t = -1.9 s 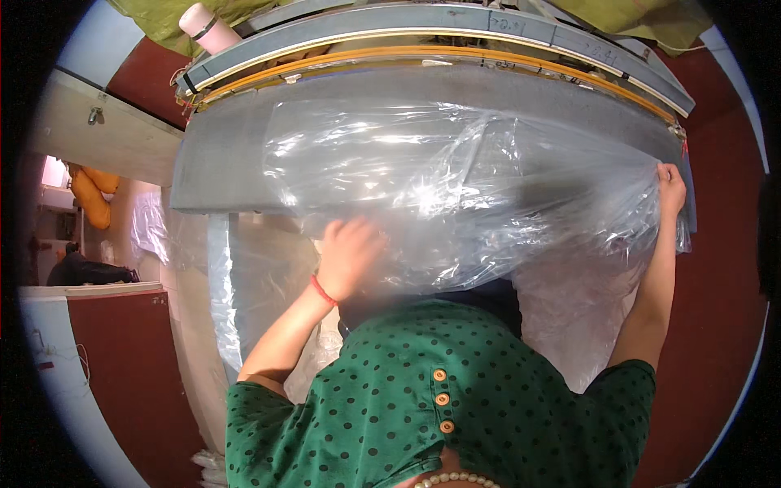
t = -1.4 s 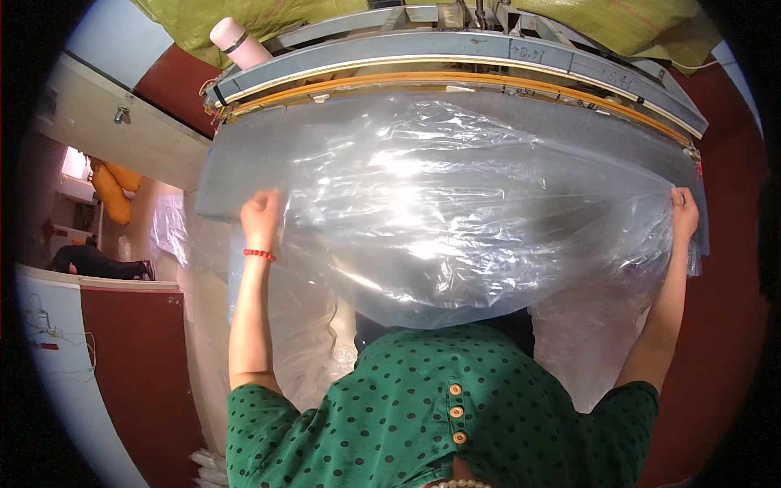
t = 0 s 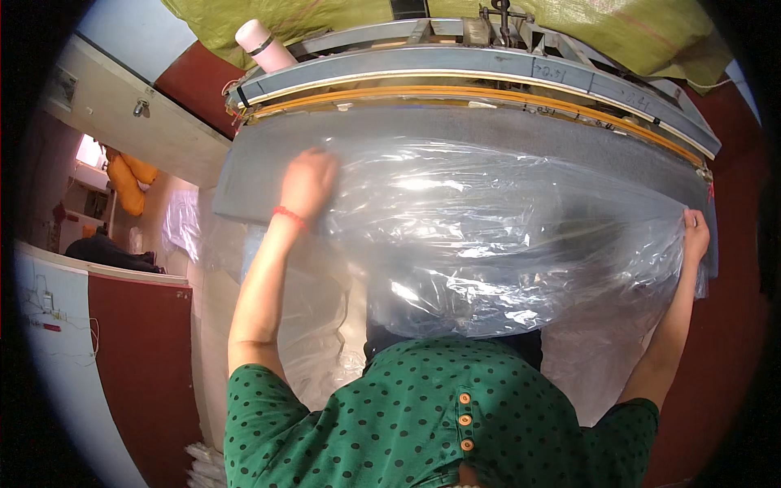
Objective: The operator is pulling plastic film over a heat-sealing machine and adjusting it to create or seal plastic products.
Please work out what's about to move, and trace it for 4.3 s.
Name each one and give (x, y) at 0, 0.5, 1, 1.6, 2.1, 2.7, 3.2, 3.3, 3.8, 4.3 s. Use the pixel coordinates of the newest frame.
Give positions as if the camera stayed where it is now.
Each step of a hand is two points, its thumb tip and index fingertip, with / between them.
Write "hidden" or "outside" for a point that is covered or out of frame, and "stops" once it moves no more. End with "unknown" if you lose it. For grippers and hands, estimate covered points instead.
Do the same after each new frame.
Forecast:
clear plastic sheet: (482, 234) (491, 211) (502, 179) (478, 208) (539, 261) (592, 319) (595, 338) (596, 341) (598, 355) (598, 355)
left hand: (327, 169)/(335, 150) (316, 122)/(320, 127) (291, 102)/(292, 108) (290, 112)/(290, 112) (399, 276)/(403, 268) (485, 291)/(497, 280) (378, 254)/(382, 244) (342, 257)/(346, 243) (259, 269)/(253, 259) (225, 312)/(223, 312)
right hand: (688, 210)/(690, 213) (693, 193)/(691, 192) (667, 143)/(670, 149) (723, 199)/(726, 194) (618, 293)/(630, 295) (664, 372)/(668, 391) unknown

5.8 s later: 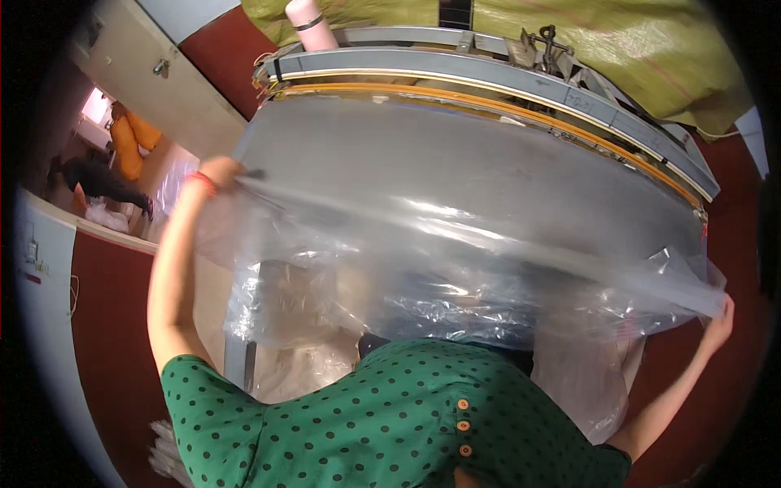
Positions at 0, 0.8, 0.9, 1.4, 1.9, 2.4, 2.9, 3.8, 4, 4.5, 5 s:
clear plastic sheet: (445, 256) (509, 226) (512, 245) (512, 226) (511, 209) (506, 215) (376, 200) (293, 248) stops
clear plastic sheet: hidden hidden hidden hidden hidden hidden hidden (263, 368) (265, 370) (230, 373) (337, 276)
left hand: (233, 186)/(240, 175) (341, 115)/(326, 105) (308, 128)/(298, 115) (277, 127)/(273, 115) (269, 132)/(266, 119) (254, 131)/(247, 123) (221, 188)/(218, 180) (240, 390)/(237, 393) (241, 403)/(241, 403) (194, 322)/(190, 310) (216, 170)/(213, 163)
right hand: (722, 301)/(724, 294) (708, 257)/(709, 238) (687, 286)/(698, 271) (683, 252)/(690, 245) (681, 222)/(682, 223) (691, 253)/(704, 249) (622, 171)/(620, 160) (183, 370)/(183, 343) (284, 213)/(272, 203) (312, 235)/(305, 215) (491, 282)/(498, 268)

